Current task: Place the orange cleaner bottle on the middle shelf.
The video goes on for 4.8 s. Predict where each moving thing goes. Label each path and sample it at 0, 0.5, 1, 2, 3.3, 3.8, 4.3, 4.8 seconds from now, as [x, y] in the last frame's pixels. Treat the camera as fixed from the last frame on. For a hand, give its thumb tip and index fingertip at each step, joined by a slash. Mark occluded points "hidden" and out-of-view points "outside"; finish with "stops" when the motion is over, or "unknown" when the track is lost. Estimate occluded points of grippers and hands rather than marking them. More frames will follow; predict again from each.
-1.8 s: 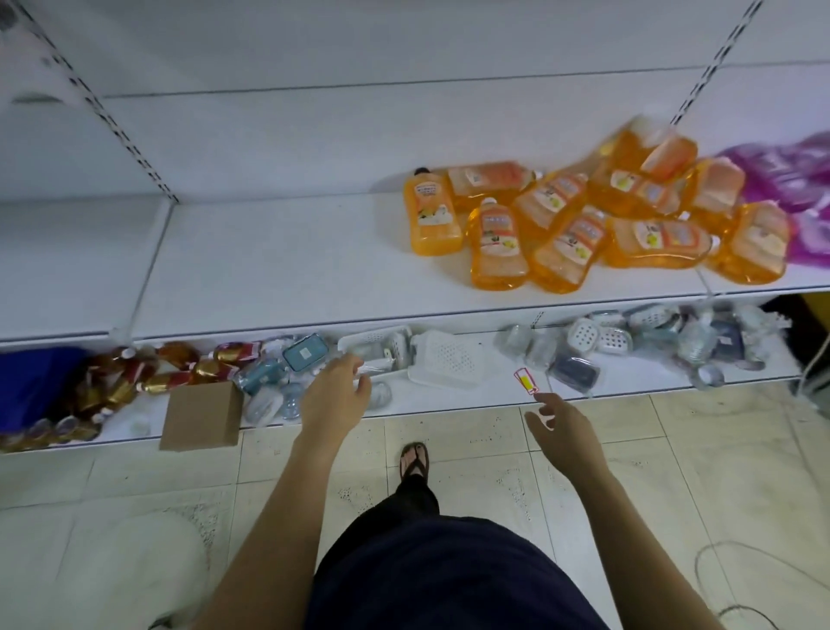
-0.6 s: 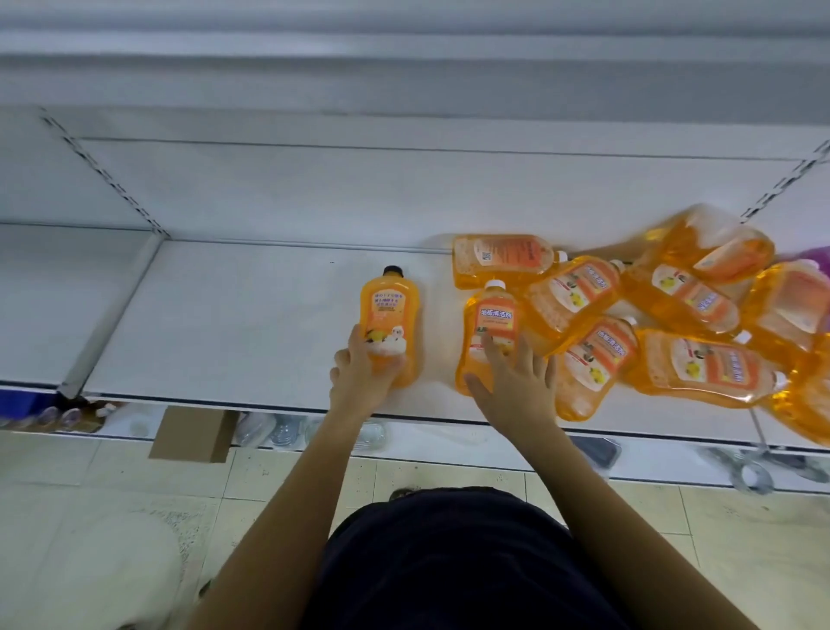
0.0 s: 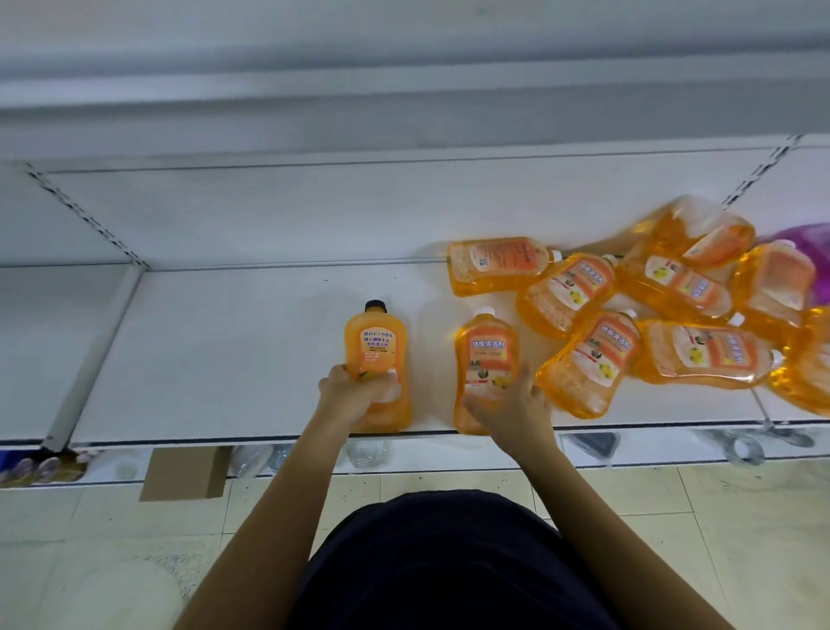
orange cleaner bottle with black cap: [377, 368] [366, 381] [308, 409] hidden hidden hidden hidden hidden
orange cleaner bottle with white cap: [486, 370] [488, 405] [483, 484] hidden hidden hidden hidden hidden
left hand: [396, 368]/[367, 367] [371, 370]/[358, 373] [309, 424]/[297, 398] unknown
right hand: [464, 397]/[520, 362] [462, 415]/[485, 415] [436, 539]/[484, 484] unknown

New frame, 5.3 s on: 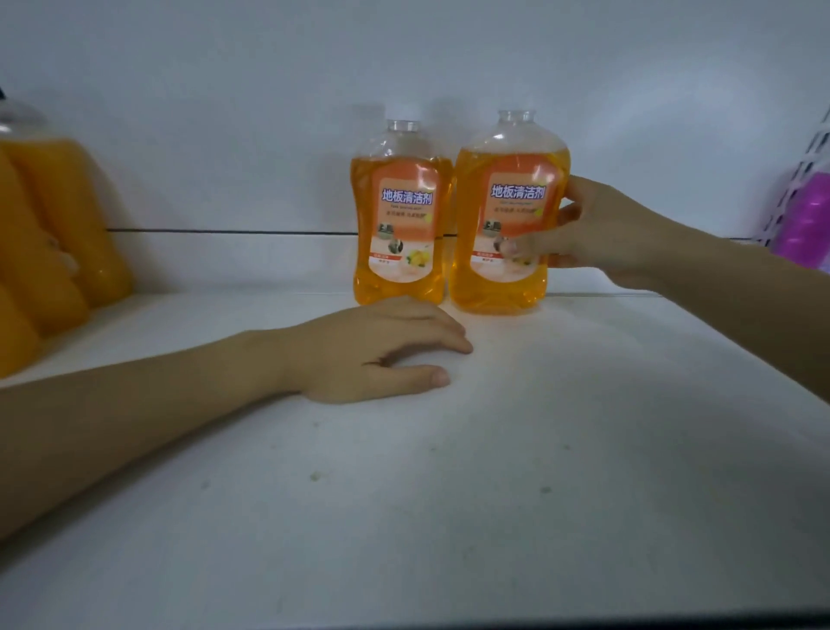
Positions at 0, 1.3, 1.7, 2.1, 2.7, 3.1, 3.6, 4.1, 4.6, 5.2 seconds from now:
orange cleaner bottle with white cap: [507, 221] [521, 462] stops
orange cleaner bottle with white cap: [445, 529] [445, 529] [445, 529] [445, 529] [445, 529] [445, 529] [453, 536] outside outside outside
left hand: [445, 371]/[471, 348] [493, 447]/[483, 341] outside outside outside [427, 620]/[412, 579] [444, 577]/[426, 522] outside outside outside
right hand: [498, 248]/[503, 196] [809, 516]/[718, 388] outside outside outside outside outside outside outside outside

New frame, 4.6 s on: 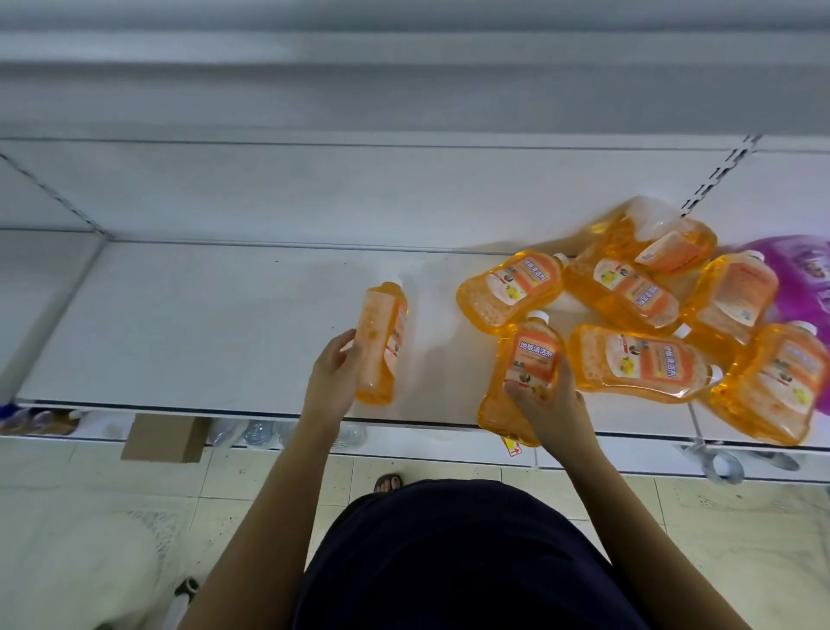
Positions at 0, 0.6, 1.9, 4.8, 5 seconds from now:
orange cleaner bottle with white cap: [381, 343] [364, 353] outside hidden hidden
orange cleaner bottle with white cap: [523, 378] [514, 389] outside hidden hidden
left hand: [361, 336]/[359, 329] [360, 340]/[353, 361] unknown
right hand: [504, 377]/[546, 346] [503, 387]/[540, 384] outside unknown

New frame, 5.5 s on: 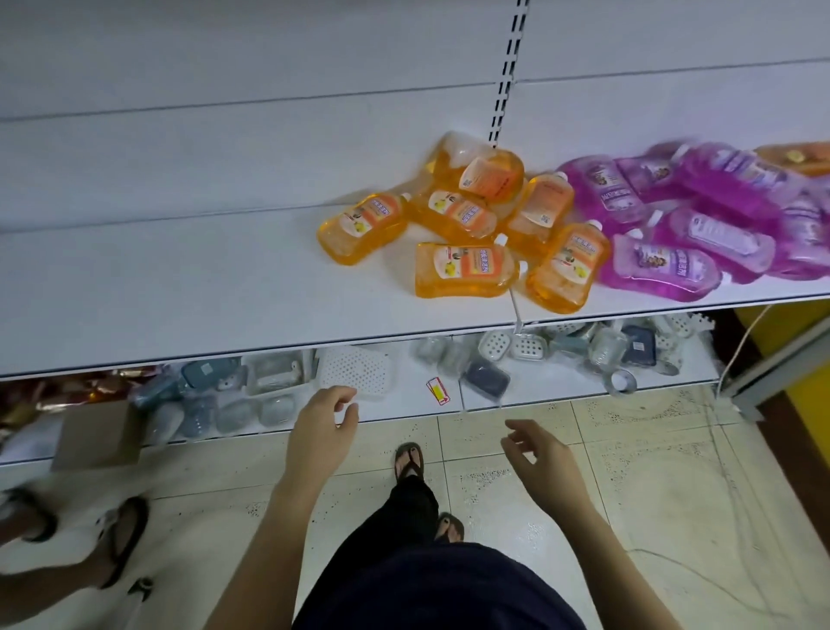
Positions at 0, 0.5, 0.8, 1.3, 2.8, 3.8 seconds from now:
orange cleaner bottle with white cap: [364, 226] [364, 226] [372, 227] [360, 265] [342, 294] [295, 234]
orange cleaner bottle with white cap: [467, 268] [467, 268] [464, 269] [467, 280] [496, 322] [710, 285]
left hand: [351, 402]/[354, 388] [339, 277]/[324, 256] [362, 249]/[339, 210] [373, 290]/[334, 256] [342, 290]/[331, 293] [328, 347]/[259, 290]
right hand: [502, 439]/[503, 423] [486, 324]/[494, 310] [431, 284]/[452, 245] [426, 300]/[440, 274] [480, 341]/[504, 331] [700, 410]/[707, 286]

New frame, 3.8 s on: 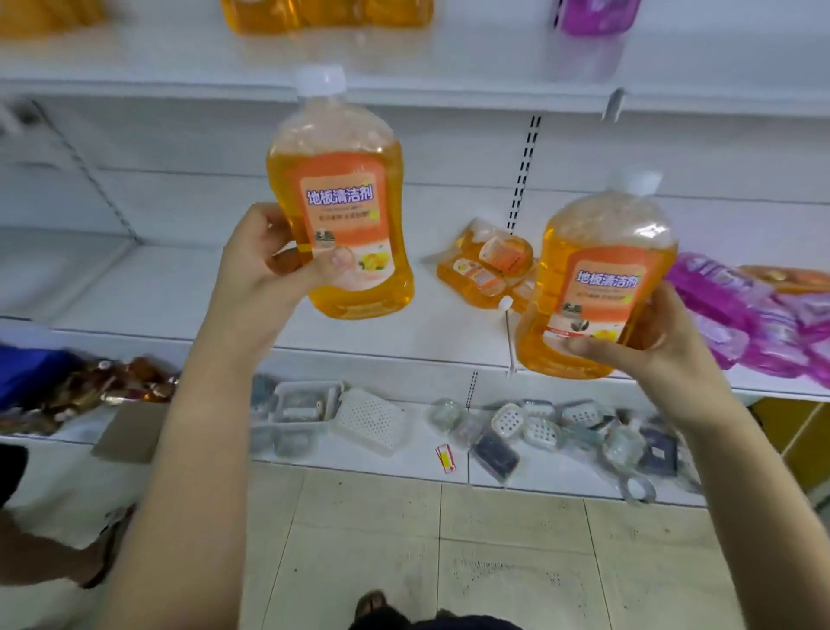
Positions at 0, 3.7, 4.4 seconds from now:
orange cleaner bottle with white cap: [341, 208] outside hidden
orange cleaner bottle with white cap: [597, 282] outside hidden
left hand: [343, 256]/[316, 218] outside [433, 372]/[435, 357]
right hand: [572, 350]/[596, 283] [454, 10]/outside [538, 418]/[541, 398]

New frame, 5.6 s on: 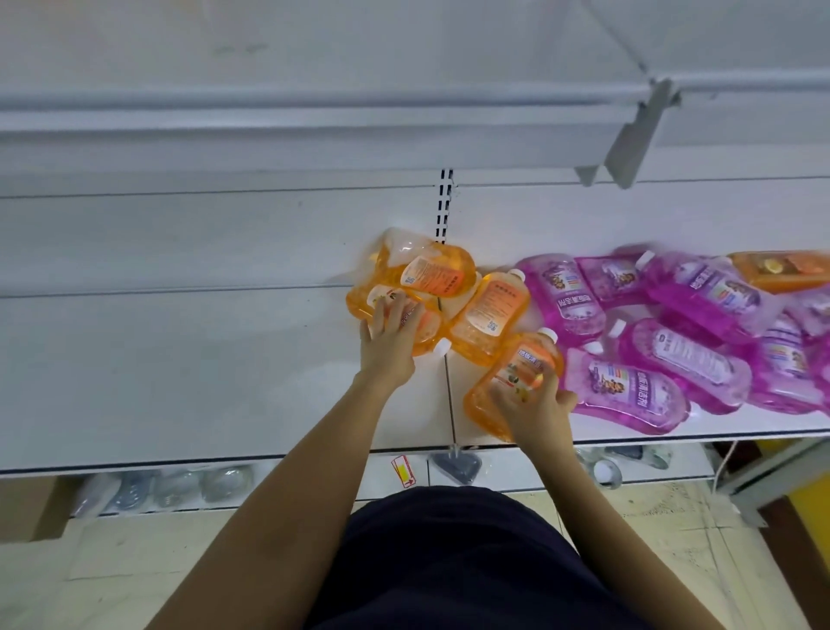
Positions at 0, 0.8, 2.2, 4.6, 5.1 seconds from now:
orange cleaner bottle with white cap: [396, 316] [372, 353] [322, 404] hidden hidden
orange cleaner bottle with white cap: [514, 382] [520, 400] [501, 457] hidden hidden
left hand: [405, 347]/[417, 299] [408, 385]/[380, 332] [320, 417]/[302, 400] unknown
right hand: [492, 388]/[542, 362] [495, 413]/[535, 378] [472, 491]/[501, 461] unknown

